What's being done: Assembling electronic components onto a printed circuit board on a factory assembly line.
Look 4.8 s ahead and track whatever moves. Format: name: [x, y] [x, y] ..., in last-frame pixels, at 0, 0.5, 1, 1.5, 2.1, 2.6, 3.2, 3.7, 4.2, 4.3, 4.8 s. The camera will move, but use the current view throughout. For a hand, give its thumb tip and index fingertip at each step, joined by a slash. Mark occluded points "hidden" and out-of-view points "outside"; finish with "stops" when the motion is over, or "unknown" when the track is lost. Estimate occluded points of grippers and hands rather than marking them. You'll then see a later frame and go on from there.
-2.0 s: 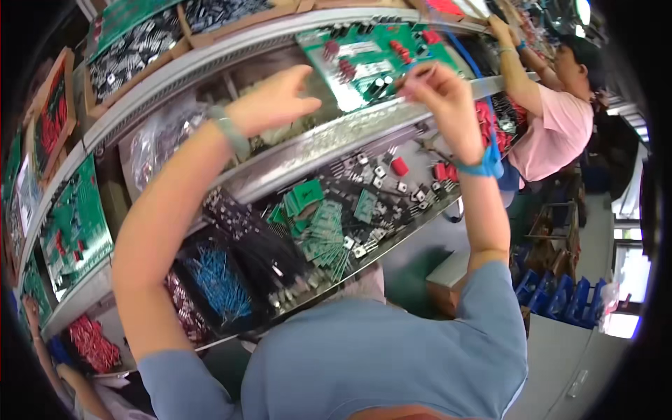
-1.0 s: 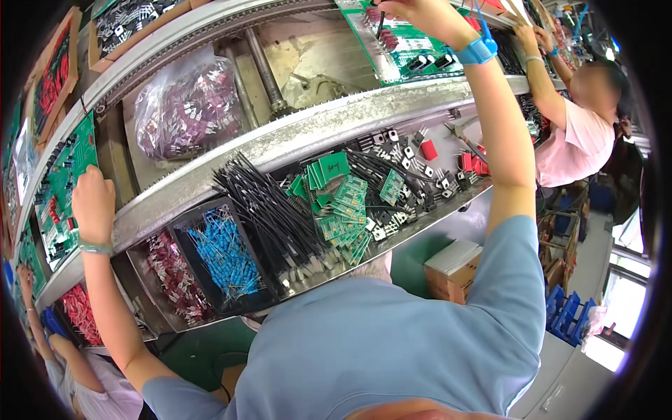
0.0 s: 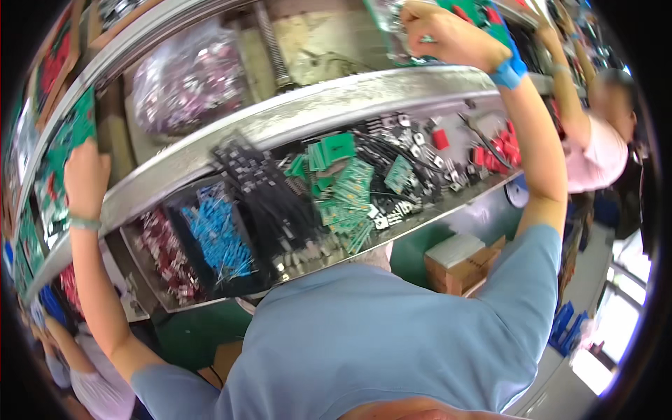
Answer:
large green circuit board: [63, 173] [76, 165] [70, 165] [148, 94] [266, 39] [275, 44] [270, 48] stops
left hand: [97, 154]/[90, 145] [48, 186]/[50, 191] [43, 207]/[51, 219] [76, 168]/[81, 181] [151, 106]/[159, 114] [160, 94]/[157, 116] [157, 89]/[153, 121] stops
right hand: [417, 55]/[413, 51] [214, 68]/[225, 62] [120, 133]/[127, 132] [336, 41]/[347, 44] [448, 36]/[450, 35] outside [342, 15]/[330, 9] [351, 11]/[338, 5] [348, 14]/[338, 8] stops

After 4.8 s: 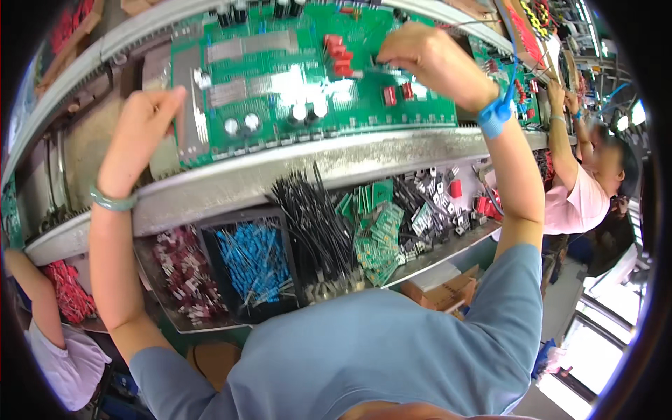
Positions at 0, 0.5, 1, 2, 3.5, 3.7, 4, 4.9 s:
black lead wire: hidden hidden outside [457, 21] [449, 19] stops
pink blade fuse: hidden hidden hidden hidden [197, 281] [197, 281] [199, 282] [180, 279]
left hand: [184, 94]/[169, 125] [176, 113]/[169, 126] [135, 240]/[135, 238] [206, 301]/[203, 293] [186, 287]/[184, 281] [188, 289]/[187, 284] [189, 290]/[188, 286] unknown
right hand: [396, 62]/[386, 55] outside outside [425, 25]/[427, 26] stops

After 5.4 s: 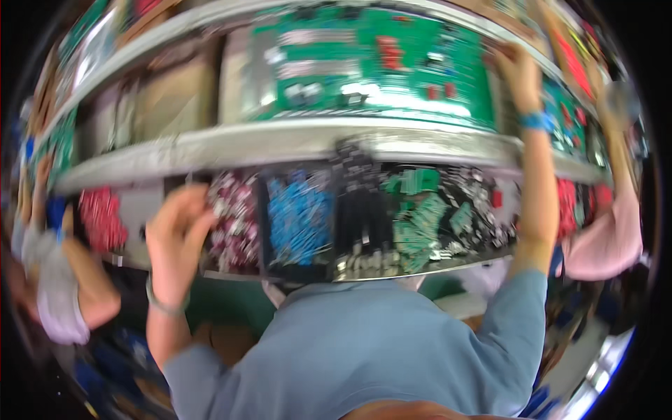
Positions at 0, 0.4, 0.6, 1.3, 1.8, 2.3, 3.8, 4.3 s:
black lead wire: [492, 31] [480, 21] stops
pink blade fuse: [213, 208] [218, 90] [267, 43] [291, 20] [293, 20] [282, 23] stops
pink blade fuse: hidden hidden hidden hidden hidden [232, 146] [288, 31] [284, 31]
left hand: [209, 212]/[207, 196] [214, 97]/[219, 77] [253, 50]/[258, 41] [289, 21]/[282, 22] [292, 20]/[282, 24] [268, 35]/[262, 27] [253, 198]/[245, 194] [244, 182]/[243, 171]
right hand: [490, 48]/[493, 45] [354, 152]/[339, 144] [247, 217]/[243, 208] [246, 215]/[245, 207] [253, 213]/[253, 209] [229, 140]/[233, 139] [294, 30]/[292, 25] [294, 30]/[292, 28]

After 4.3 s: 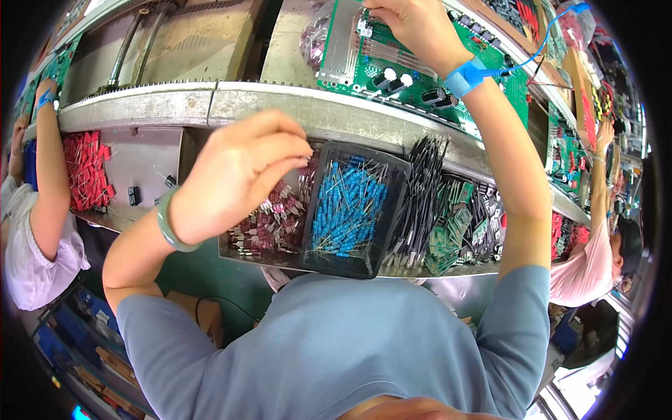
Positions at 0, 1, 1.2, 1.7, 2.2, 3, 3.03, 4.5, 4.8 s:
pink blade fuse: [310, 157] [364, 7] [366, 10] [373, 2] [371, 4] [369, 7] [369, 7] hidden hidden
pink blade fuse: hidden hidden hidden hidden hidden [397, 13] [392, 12] [368, 10] [368, 5]
pink blade fuse: hidden hidden hidden hidden hidden hidden hidden [296, 124] [321, 42]
left hand: [300, 158]/[303, 146] [352, 4]/outside [361, 6]/outside [350, 5]/[354, 8] [355, 8]/[354, 11] [271, 154]/[269, 148] [265, 185]/[267, 179] [284, 124]/[292, 112] [313, 46]/[324, 32]
right hand: [377, 11]/[375, 8] [278, 211]/[279, 201] [259, 206]/[259, 196] [270, 203]/[266, 195] [273, 206]/[270, 196] [401, 21]/[387, 5] [401, 20]/[387, 5] [382, 9]/outside [318, 158]/[311, 146]

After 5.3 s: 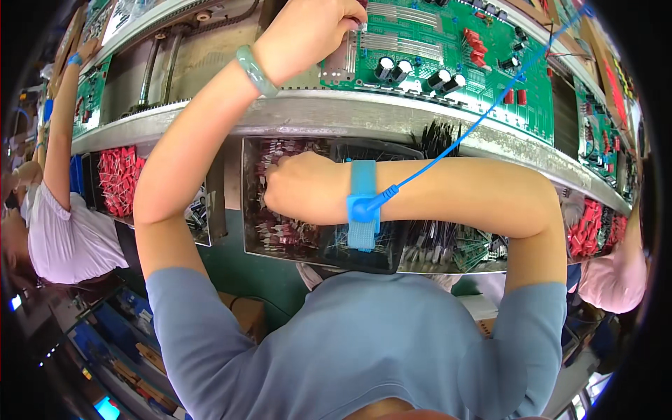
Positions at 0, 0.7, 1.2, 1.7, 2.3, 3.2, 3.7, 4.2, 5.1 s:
pink blade fuse: hidden hidden [377, 23] [359, 28] [357, 26] hidden hidden hidden hidden
pink blade fuse: hidden hidden hidden hidden [303, 146] [358, 35] [360, 38] [356, 29] [356, 29]
pink blade fuse: hidden hidden hidden hidden hidden hidden hidden [287, 140] [365, 29]
left hand: [355, 25]/[357, 21] [354, 20]/[350, 15] [292, 193]/[303, 184] [304, 192]/[310, 178] [298, 150]/[299, 143] [354, 35]/[359, 30] [346, 36]/[344, 35] [338, 39]/[332, 28] [360, 218]/[362, 214]
right hand: [300, 204]/[296, 196] [295, 176]/[292, 170] [390, 26]/[371, 14] [377, 29]/[366, 29] [376, 26]/[366, 15] [300, 204]/[297, 200] [297, 203]/[296, 199] [303, 140]/[283, 126] [371, 30]/[373, 30]

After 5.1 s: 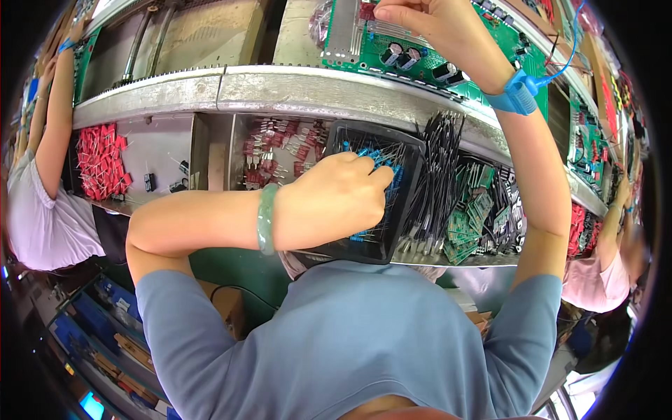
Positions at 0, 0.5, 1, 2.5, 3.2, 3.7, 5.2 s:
left hand: [351, 205]/[353, 202] [358, 205]/[371, 196] [364, 196]/[378, 183] [458, 65]/[465, 53] [461, 66]/[468, 54] [456, 64]/[461, 50] [468, 68]/[462, 55]
right hand: [382, 14]/[383, 15] [374, 15]/[371, 8] [379, 19]/[370, 19] [325, 227]/[322, 216] [323, 230]/[319, 221] [321, 230]/[317, 221] [350, 217]/[349, 202]

